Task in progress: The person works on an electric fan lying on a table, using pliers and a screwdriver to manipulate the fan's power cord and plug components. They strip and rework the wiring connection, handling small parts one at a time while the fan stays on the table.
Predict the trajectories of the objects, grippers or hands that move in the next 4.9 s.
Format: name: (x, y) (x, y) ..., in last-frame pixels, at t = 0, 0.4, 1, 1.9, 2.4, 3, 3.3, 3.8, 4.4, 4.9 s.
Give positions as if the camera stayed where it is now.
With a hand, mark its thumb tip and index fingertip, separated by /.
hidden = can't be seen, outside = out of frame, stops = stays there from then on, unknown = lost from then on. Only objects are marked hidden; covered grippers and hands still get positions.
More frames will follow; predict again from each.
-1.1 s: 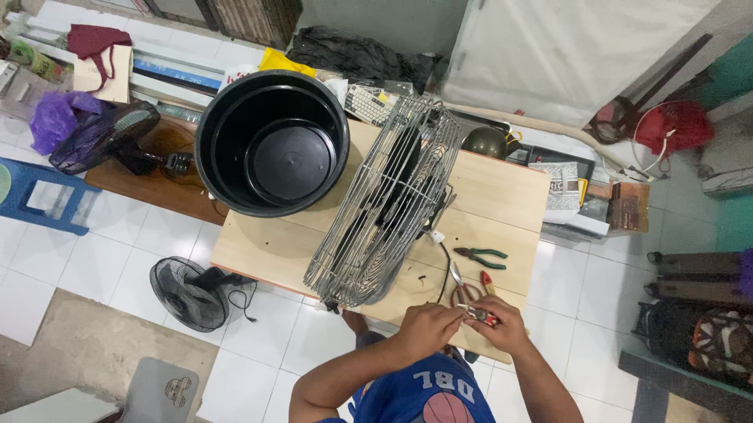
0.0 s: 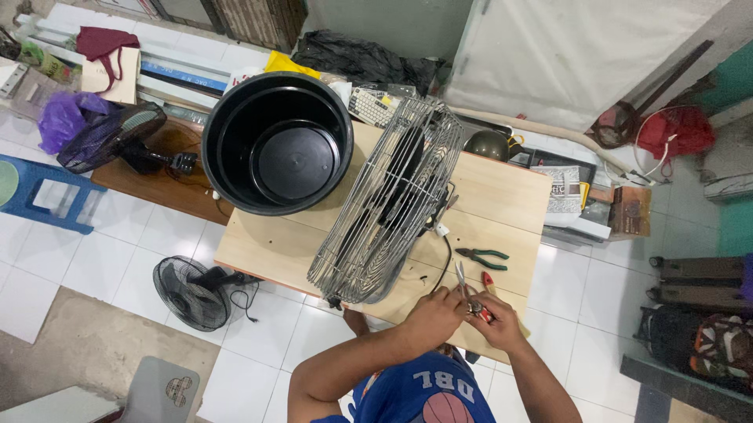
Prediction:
red-handled screwdriver: (481, 311) (483, 315) (484, 314) (486, 313) (484, 314) (486, 315) (493, 315) (494, 327) (507, 326) (504, 319)
black fan power cord: (445, 270) (446, 269) (445, 271) (422, 285) (417, 285) (426, 285) stops
left hand: (453, 318)/(460, 303) (462, 309)/(465, 298) (466, 318)/(470, 305) (453, 331)/(466, 308) (457, 334)/(468, 311) (457, 330)/(470, 305) (452, 328)/(470, 308) (463, 332)/(471, 313) (466, 321)/(465, 316) (472, 325)/(472, 319)
right hand: (465, 317)/(467, 300) (465, 320)/(469, 304) (464, 319)/(469, 302) (466, 316)/(469, 298) (465, 316)/(471, 300) (465, 317)/(472, 298) (472, 317)/(487, 287) (477, 313)/(479, 309) (487, 318)/(490, 308) (485, 316)/(484, 317)

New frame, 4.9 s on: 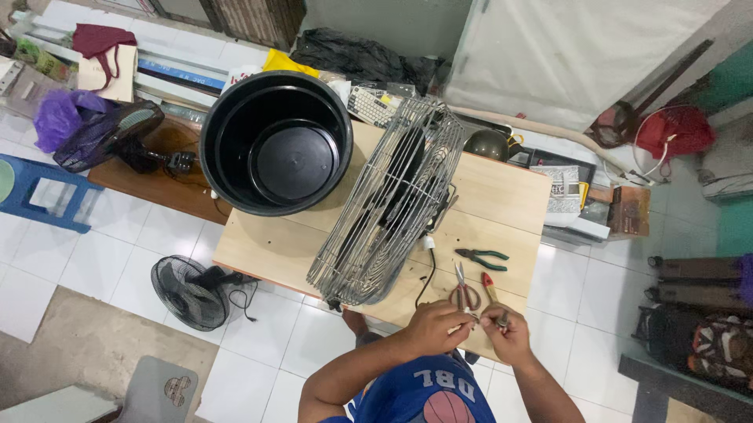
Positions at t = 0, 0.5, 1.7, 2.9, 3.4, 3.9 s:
red-handled screwdriver: (502, 321) (487, 345) (479, 341) (540, 337) (524, 326) (503, 317)
right hand: (483, 318)/(483, 319) (479, 321)/(481, 317) (479, 321)/(483, 316) (526, 365)/(518, 353) (499, 327)/(493, 314) (469, 318)/(474, 301)

